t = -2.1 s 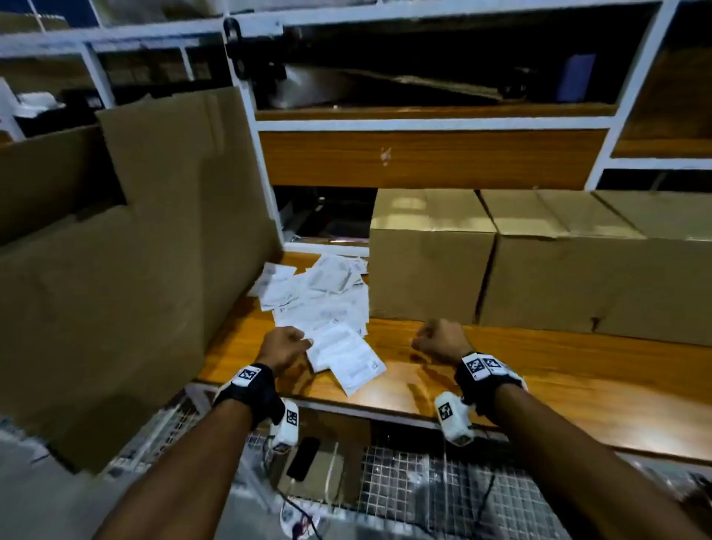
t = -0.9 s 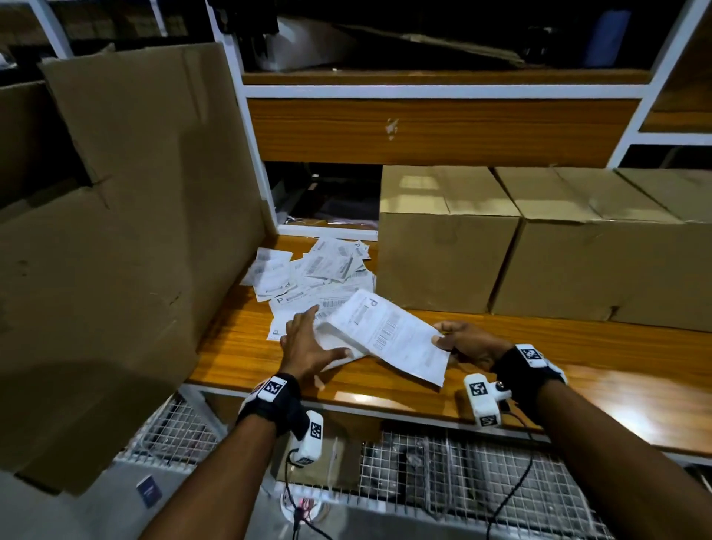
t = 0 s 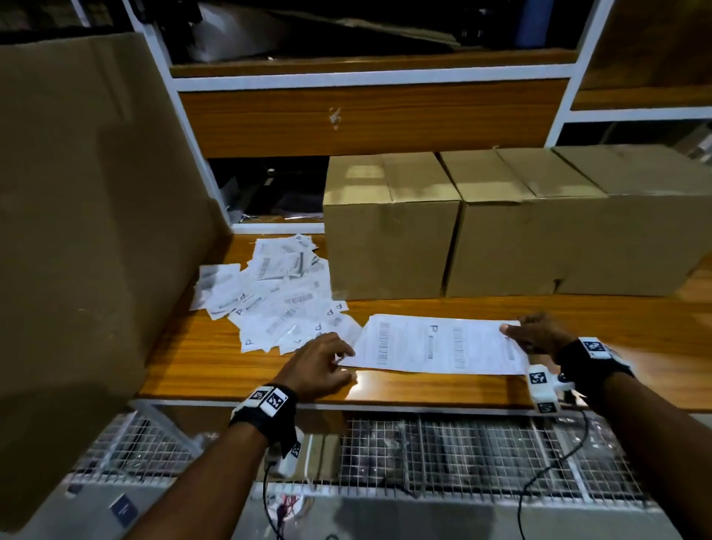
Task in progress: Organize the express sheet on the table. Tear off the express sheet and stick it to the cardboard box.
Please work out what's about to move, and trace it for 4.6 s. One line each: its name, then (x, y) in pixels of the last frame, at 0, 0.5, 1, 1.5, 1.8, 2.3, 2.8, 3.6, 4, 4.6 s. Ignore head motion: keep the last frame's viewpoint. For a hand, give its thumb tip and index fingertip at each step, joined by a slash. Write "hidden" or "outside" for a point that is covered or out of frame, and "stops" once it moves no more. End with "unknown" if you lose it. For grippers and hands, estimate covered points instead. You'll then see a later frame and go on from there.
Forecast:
long strip of shipping labels: (434, 344) (452, 338) (461, 337) (432, 339) stops
white shipping label: hidden (278, 327) (278, 327) (278, 327) (278, 327) (259, 339) (249, 343) (258, 350) (288, 297) (316, 287)
left hand: (356, 375)/(352, 357) (354, 344)/(343, 322) (360, 340)/(345, 331) (294, 330)/(294, 324) (266, 345)/(240, 335) (258, 352)/(233, 342) (252, 361)/(236, 349) (240, 364)/(221, 353) (246, 290)/(261, 301) (302, 269)/(311, 269)
right hand: (504, 332)/(523, 329) (541, 347)/(565, 351) (544, 344)/(567, 346) (520, 330)/(539, 318) (414, 317)/(411, 317) (320, 342)/(341, 323) (271, 341)/(284, 309) (289, 331)/(293, 325) (323, 278)/(323, 286) (351, 270)/(360, 255)

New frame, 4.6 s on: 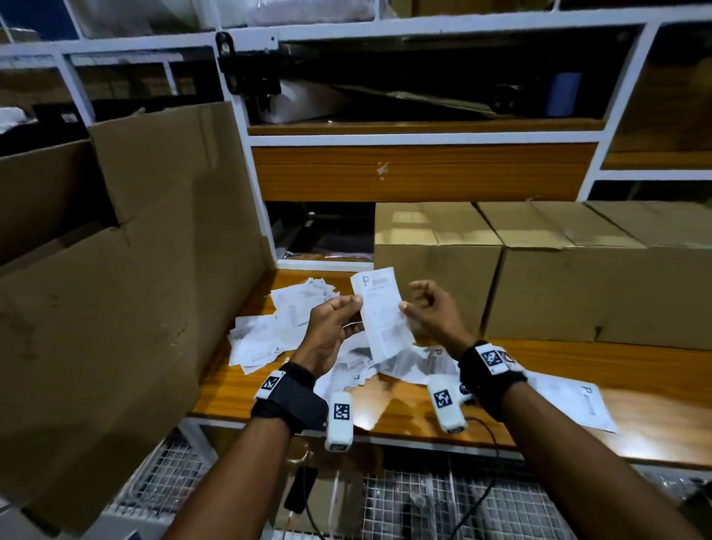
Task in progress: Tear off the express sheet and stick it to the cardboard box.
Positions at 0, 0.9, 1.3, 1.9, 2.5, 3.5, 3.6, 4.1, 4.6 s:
white shipping label: (383, 313) (398, 314) (437, 315) (440, 346) (390, 334) (401, 309) (399, 306) (407, 285) (402, 281)
glossy label backing sheet: hidden hidden (361, 328) (344, 382) stops
left hand: (359, 300)/(367, 300) (380, 291)/(385, 300) (327, 314)/(333, 317) (327, 345)/(316, 344) (356, 290)/(393, 307) (386, 274)/(384, 274) (384, 269)/(385, 272) (391, 254)/(387, 257) (387, 256)/(386, 254)
right hand: (403, 303)/(410, 290) (404, 310)/(406, 314) (454, 305)/(460, 314) (448, 330)/(451, 335) (410, 329)/(405, 331) (422, 280)/(425, 286) (422, 277)/(425, 282) (427, 262)/(434, 260) (424, 261)/(429, 261)

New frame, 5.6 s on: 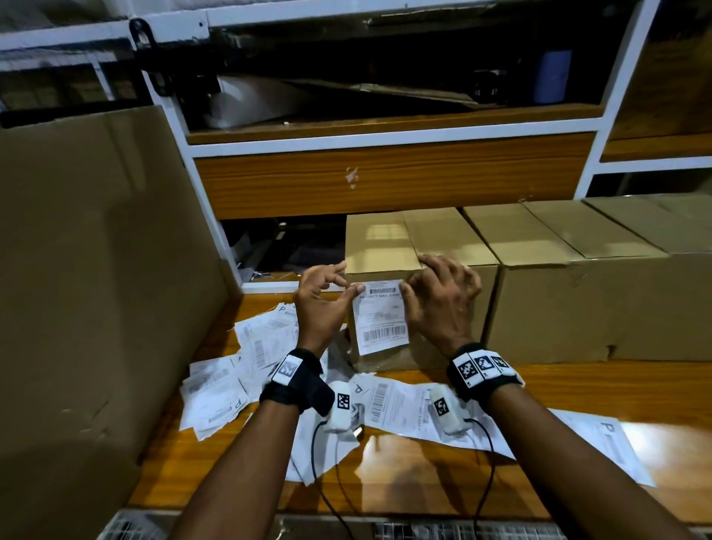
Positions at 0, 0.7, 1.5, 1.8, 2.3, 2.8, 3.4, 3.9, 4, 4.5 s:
left hand: (360, 289)/(344, 288) (349, 281)/(351, 267) (352, 286)/(351, 263) (336, 276)/(349, 268) (322, 280)/(350, 267) (329, 276)/(351, 267) (373, 319)/(348, 262) (393, 341)/(359, 304) (380, 338)/(362, 310) (358, 337)/(357, 316)
right hand: (404, 287)/(413, 283) (388, 285)/(412, 267) (409, 314)/(416, 263) (415, 302)/(410, 258) (386, 326)/(360, 298) (393, 371)/(366, 352) (428, 321)/(412, 306) (411, 303)/(433, 259) (413, 310)/(435, 258) (402, 337)/(423, 256)

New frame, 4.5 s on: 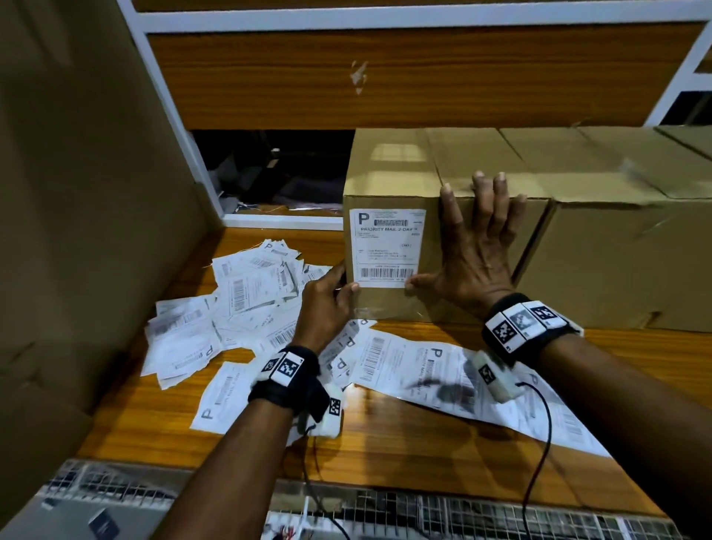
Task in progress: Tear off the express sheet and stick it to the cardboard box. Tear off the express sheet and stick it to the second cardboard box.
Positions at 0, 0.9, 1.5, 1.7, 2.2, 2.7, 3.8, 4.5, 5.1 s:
white shipping label: (225, 399) (225, 399) (225, 399) (225, 399) (225, 399) (225, 399) (225, 399) (225, 399) (194, 450)
glossy label backing sheet: (301, 402) (301, 402) (301, 402) (301, 402) (301, 402) (301, 402) (301, 402) (301, 402) (280, 399)
left hand: (353, 283)/(354, 258) (347, 258)/(333, 228) (359, 202)/(367, 185) (363, 206)/(366, 187) (397, 209)/(366, 197) (361, 203)/(367, 190) (372, 292)/(350, 235) (261, 325)/(249, 312) (237, 421)/(200, 397)
right hand: (408, 287)/(446, 184) (407, 258)/(459, 189) (427, 204)/(459, 198) (424, 206)/(461, 199) (426, 223)/(462, 195) (418, 208)/(460, 199) (410, 287)/(464, 192) (427, 269)/(443, 236) (288, 415)/(335, 352)

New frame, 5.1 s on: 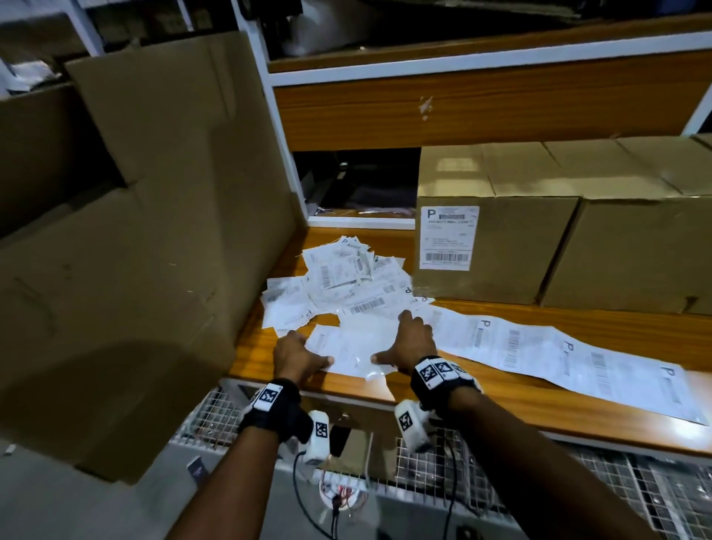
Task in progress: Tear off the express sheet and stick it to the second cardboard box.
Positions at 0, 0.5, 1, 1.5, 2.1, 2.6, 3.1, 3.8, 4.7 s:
white shipping label: (332, 349) (335, 343) (423, 310) (614, 341) (702, 338) (688, 313) (674, 299) (673, 303) outside
glossy label backing sheet: (367, 343) (381, 322) (533, 324) outside outside stops
left hand: (333, 360)/(305, 344) (320, 340)/(314, 335) (400, 285)/(401, 286) (588, 303)/(579, 300) (635, 289)/(637, 292) (619, 282)/(619, 283) (624, 274)/(627, 279) (631, 274)/(637, 282) outside
right hand: (370, 359)/(403, 319) (386, 336)/(411, 318) (542, 328)/(541, 327) outside (709, 309)/(686, 309) (677, 292)/(661, 296) (660, 291)/(681, 281) (658, 285)/(645, 288) outside

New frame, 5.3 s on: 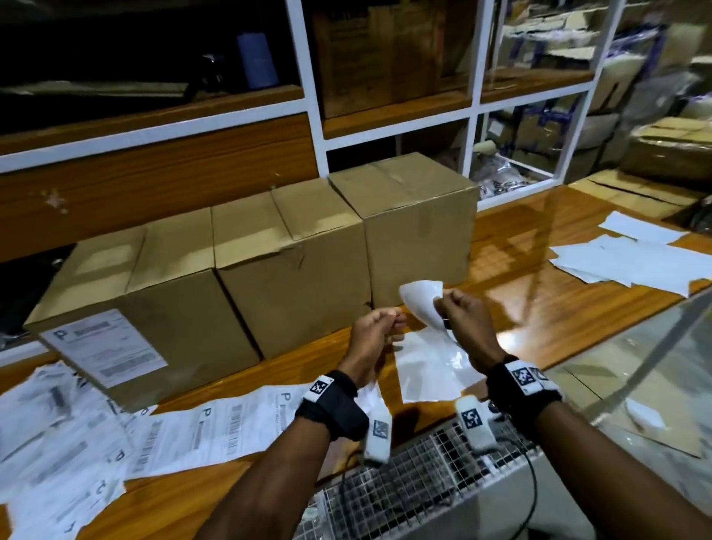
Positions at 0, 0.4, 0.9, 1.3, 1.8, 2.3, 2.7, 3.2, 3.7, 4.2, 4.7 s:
white shipping label: (424, 302) (359, 329) (297, 343) (283, 341) (275, 328) (288, 344) (283, 332) (278, 314) (275, 310) stops
left hand: (391, 313)/(403, 318) (316, 299)/(350, 309) (240, 306)/(285, 314) (223, 304)/(275, 308) (243, 291)/(246, 296) (259, 306)/(260, 300) (253, 303)/(252, 311) (248, 291)/(245, 301) (248, 288)/(242, 299) (239, 288)/(231, 299) (232, 264)/(235, 244)
right hand: (438, 301)/(448, 317) (354, 324)/(354, 329) (319, 297)/(325, 289) (298, 289)/(302, 293) (294, 275)/(300, 282) (307, 297)/(310, 298) (301, 288)/(306, 293) (294, 276)/(299, 282) (294, 276)/(300, 279) (298, 269)/(317, 271) (288, 271)/(292, 227)

